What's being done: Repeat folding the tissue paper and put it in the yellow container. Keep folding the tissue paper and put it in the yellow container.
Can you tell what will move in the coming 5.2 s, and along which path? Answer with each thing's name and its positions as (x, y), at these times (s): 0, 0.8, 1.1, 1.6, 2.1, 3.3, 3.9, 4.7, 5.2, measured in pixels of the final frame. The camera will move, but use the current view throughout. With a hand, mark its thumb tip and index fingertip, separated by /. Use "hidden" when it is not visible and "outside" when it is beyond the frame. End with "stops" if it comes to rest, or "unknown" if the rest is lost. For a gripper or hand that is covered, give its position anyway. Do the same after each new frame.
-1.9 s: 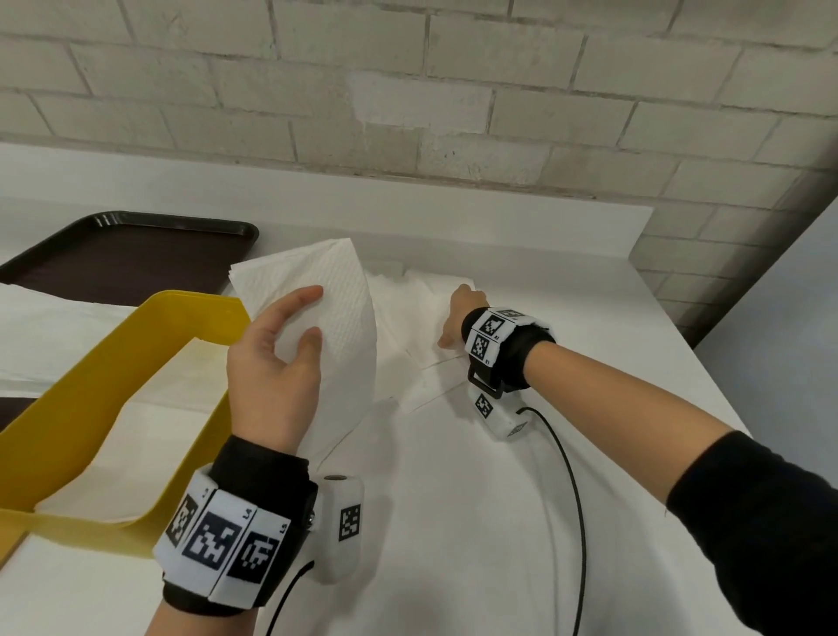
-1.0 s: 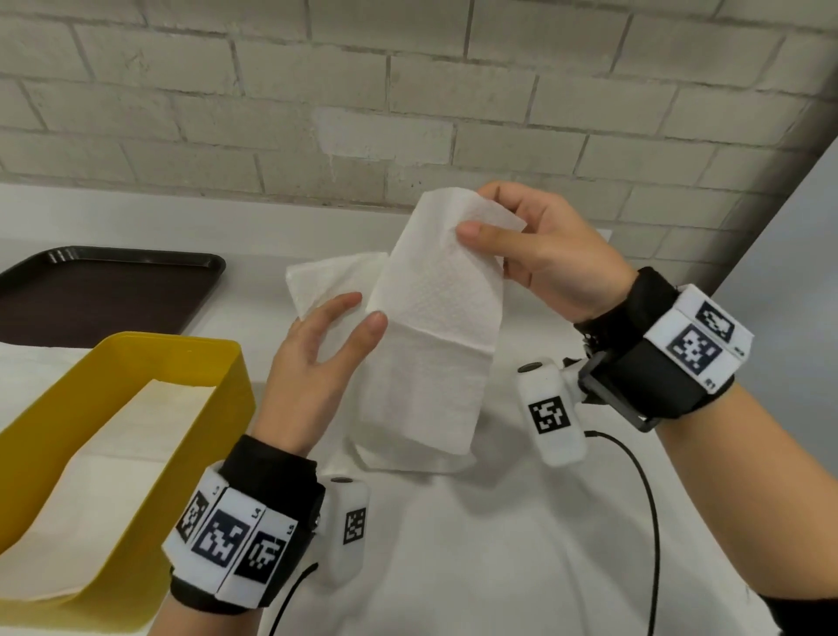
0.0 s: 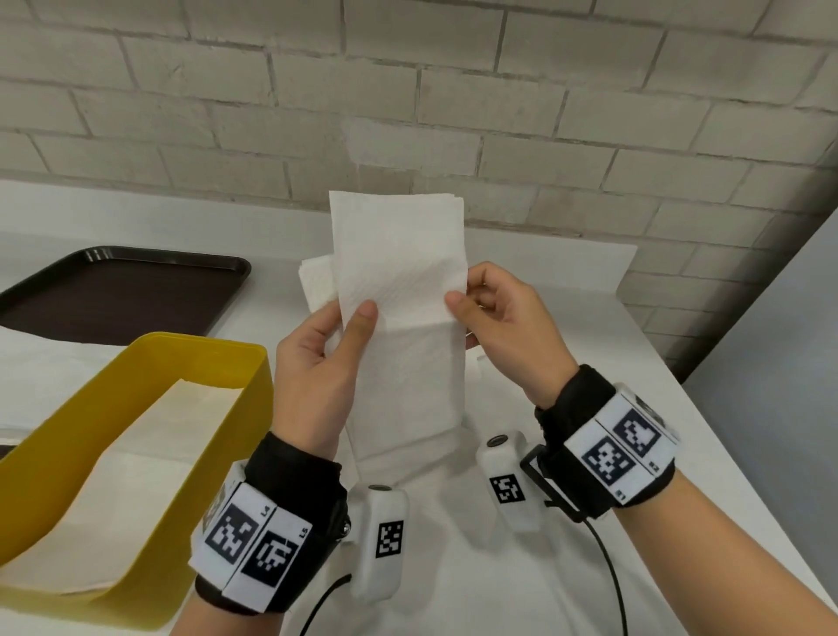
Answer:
stack of white tissues: (318, 282) (382, 338) (399, 374) (331, 453) (321, 532) (359, 493) (277, 445) (152, 472) (156, 468)
left hand: (370, 309)/(381, 286) (349, 304)/(316, 257) (350, 335)/(258, 266) (286, 463)/(290, 413) (263, 530)/(271, 490) (281, 516)/(267, 469) (233, 472)/(233, 396) (103, 523)/(115, 472) (102, 538)/(129, 470)
right hand: (446, 288)/(448, 300) (402, 348)/(410, 268) (421, 352)/(403, 320) (388, 395)/(373, 393) (357, 476)/(331, 472) (376, 434)/(360, 419) (307, 336)/(326, 256) (203, 420)/(197, 405) (208, 423)/(209, 407)

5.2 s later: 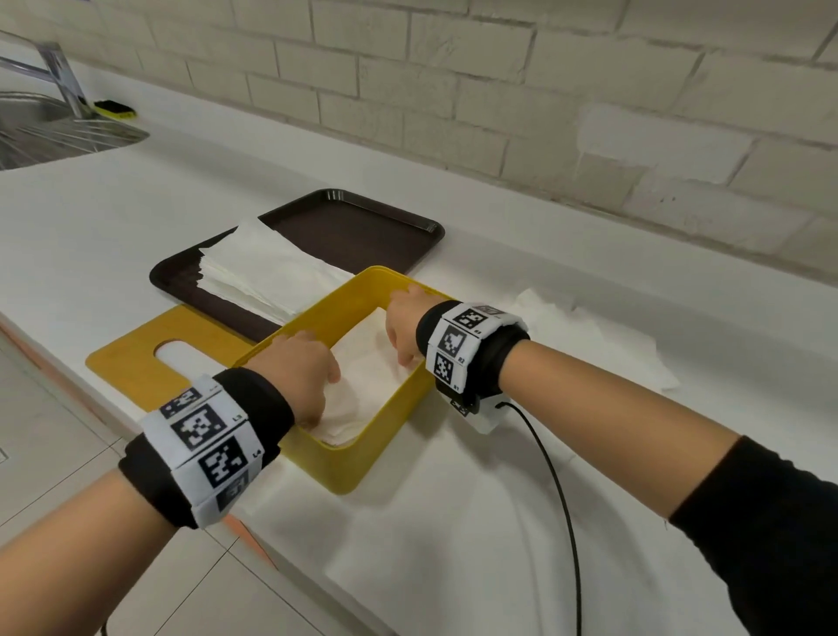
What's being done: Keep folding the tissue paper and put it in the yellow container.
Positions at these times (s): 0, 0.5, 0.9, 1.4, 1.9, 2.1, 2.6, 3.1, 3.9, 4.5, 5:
white folded tissue paper: hidden hidden hidden (618, 437) (634, 446) (646, 406) (653, 390) (661, 402) (619, 378) (532, 364) (545, 363)
white tissue sheet: hidden hidden hidden hidden hidden hidden hidden hidden hidden (584, 412) (625, 399)
left hand: (319, 409)/(341, 367) (338, 441)/(362, 403) (374, 385)/(376, 370) (595, 453)/(574, 432) (627, 426)/(619, 410) (616, 367)/(637, 378) (622, 345)/(655, 351) (632, 336)/(630, 312) (591, 327)/(605, 334) (512, 299)/(529, 305) (512, 315)/(497, 241)
right hand: (398, 353)/(400, 341) (394, 363)/(374, 343) (440, 299)/(432, 304) (623, 484)/(647, 456) (651, 425)/(656, 418) (684, 382)/(694, 366) (692, 366)/(708, 374) (703, 343)/(706, 340) (654, 305)/(669, 309) (588, 417)/(619, 415) (668, 385)/(676, 371)

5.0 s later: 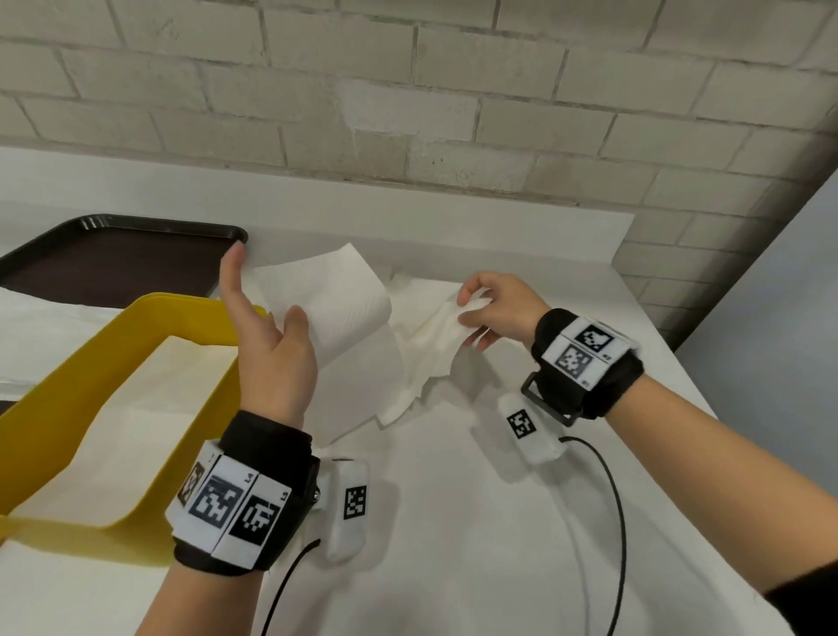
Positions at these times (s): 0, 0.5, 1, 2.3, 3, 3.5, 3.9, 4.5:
white folded tissue paper: (338, 338) (355, 356) (356, 346) (353, 216) (318, 228) (309, 230) (389, 313) (405, 312)
white tissue sheet: (432, 344) (495, 377) (520, 317) (415, 275) (400, 284) (392, 306) hidden hidden
left hand: (295, 303)/(244, 234) (309, 320)/(341, 294) (330, 315)/(344, 282) (365, 224)/(416, 237) (347, 231)/(384, 240) (346, 236)/(371, 262) (340, 241)/(373, 252) (363, 241)/(392, 249)
right hand: (461, 320)/(460, 306) (512, 340)/(512, 337) (528, 253)/(533, 263) (419, 169)/(432, 174) (422, 199)/(432, 167) (407, 230)/(419, 219) (408, 248)/(416, 250) (420, 237)/(427, 235)

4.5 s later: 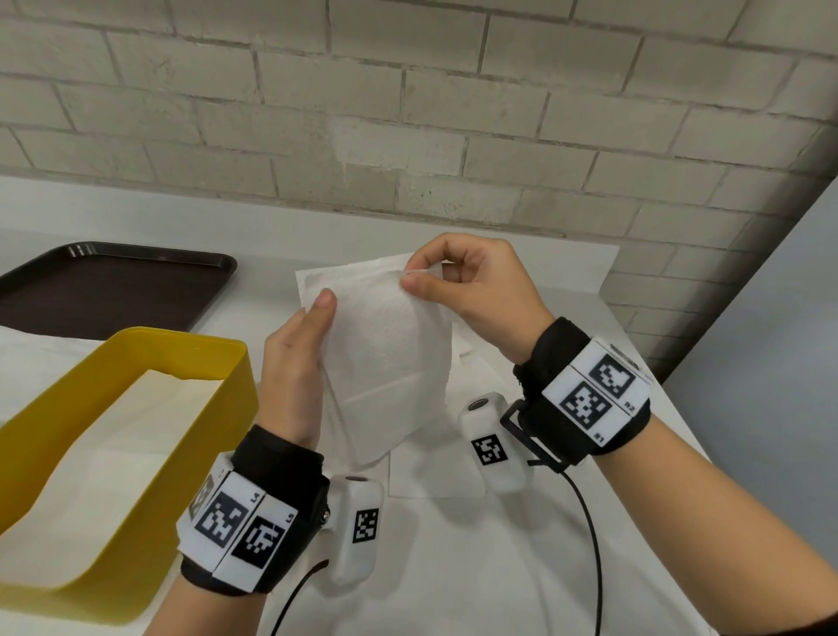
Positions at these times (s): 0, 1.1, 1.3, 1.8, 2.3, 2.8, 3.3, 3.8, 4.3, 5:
white folded tissue paper: (382, 357) (387, 353) (394, 357) (315, 368) (316, 369) (348, 302) (349, 394) (319, 304) (359, 354) (337, 466)
white tissue sheet: (429, 466) (429, 466) (429, 466) (429, 466) (413, 434) (423, 343) (431, 305) (407, 328) hidden hidden
left hand: (341, 285)/(371, 292) (359, 308)/(270, 263) (380, 328)/(329, 257) (298, 347)/(310, 305) (294, 354)/(308, 314) (370, 320)/(401, 340) (333, 317)/(360, 315) (305, 301)/(358, 295) (331, 316)/(338, 293) (302, 451)/(298, 422)
right hand: (400, 279)/(406, 278) (402, 302)/(405, 301) (406, 317)/(404, 303) (437, 436)/(429, 412) (404, 392)/(400, 371) (436, 298)/(458, 297) (467, 275)/(460, 294) (448, 261)/(430, 240) (372, 323)/(395, 298) (368, 445)/(353, 414)

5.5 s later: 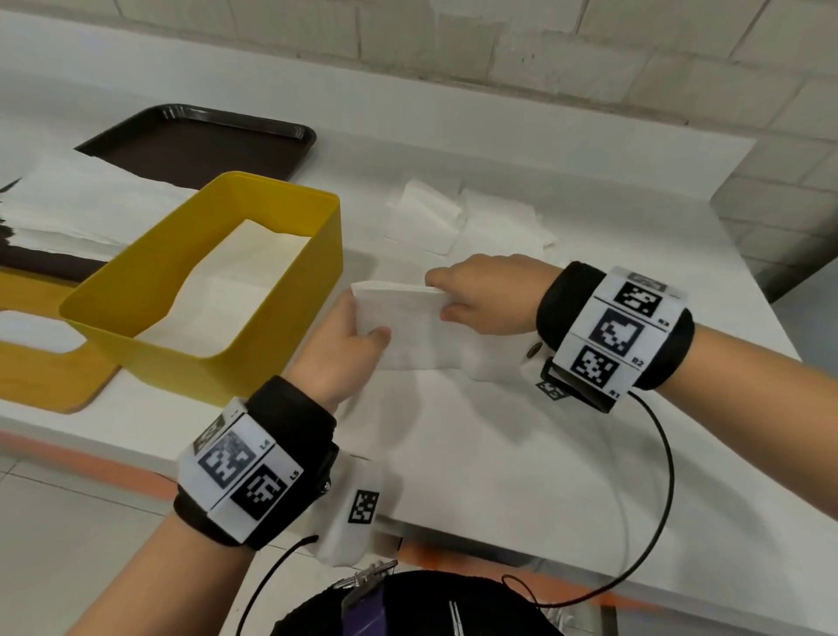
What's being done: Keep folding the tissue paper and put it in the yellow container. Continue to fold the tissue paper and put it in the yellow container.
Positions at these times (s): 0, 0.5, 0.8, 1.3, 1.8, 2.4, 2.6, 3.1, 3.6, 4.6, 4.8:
white folded tissue paper: (416, 328) (418, 326) (419, 332) (451, 265) (374, 216) (212, 225) (224, 262) (237, 274) (233, 267) (309, 216) (309, 216)
left hand: (384, 318)/(384, 286) (372, 322)/(382, 290) (378, 327)/(390, 297) (409, 285)/(350, 244) (372, 303)/(335, 172) (171, 266)/(186, 239) (188, 300)/(196, 271) (235, 313)/(250, 274) (267, 321)/(278, 329) (445, 248)/(427, 228) (436, 255)/(422, 249)
right hand: (437, 308)/(435, 299) (450, 299)/(431, 289) (455, 303)/(427, 297) (454, 242)/(437, 199) (418, 144)/(408, 21) (292, 168)/(262, 159) (297, 223)/(269, 212) (273, 258)/(257, 243) (279, 235)/(253, 253) (514, 284)/(511, 243) (511, 261)/(510, 240)

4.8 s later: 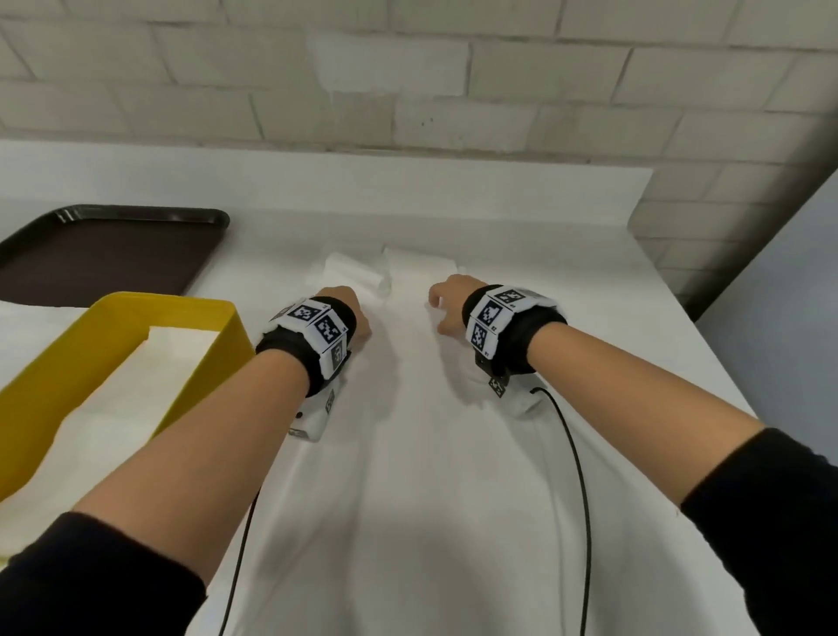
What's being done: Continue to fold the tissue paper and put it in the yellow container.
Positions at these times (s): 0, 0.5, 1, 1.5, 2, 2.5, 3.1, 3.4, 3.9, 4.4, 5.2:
white tissue sheet: (419, 273) (414, 286) (454, 258) (437, 316) (411, 285) hidden hidden hidden hidden hidden hidden
white folded tissue paper: (354, 275) (360, 293) (363, 280) (392, 310) (402, 289) (389, 294) (354, 315) (354, 325) (400, 379) (391, 389) (394, 379)
white tissue sheet: hidden hidden hidden hidden hidden (501, 355) (509, 360) (489, 325) (423, 277) (384, 270) (510, 236)
left hand: (362, 332)/(348, 327) (342, 325)/(336, 333) (348, 258)/(350, 258) (381, 210)/(388, 211) (357, 223)/(391, 234) (355, 240)/(369, 232) (315, 271)/(332, 258) (314, 280)/(274, 198) (357, 255)/(401, 274) (321, 254)/(367, 263) (370, 283)/(371, 262)
right hand: (440, 327)/(437, 303) (431, 277)/(428, 277) (481, 182)/(479, 180) (435, 231)/(422, 229) (435, 192)/(437, 204) (484, 237)/(496, 213) (501, 355)/(505, 334) (495, 278)/(485, 285) (462, 244)/(468, 220) (439, 257)/(435, 253) (492, 206)/(493, 228)

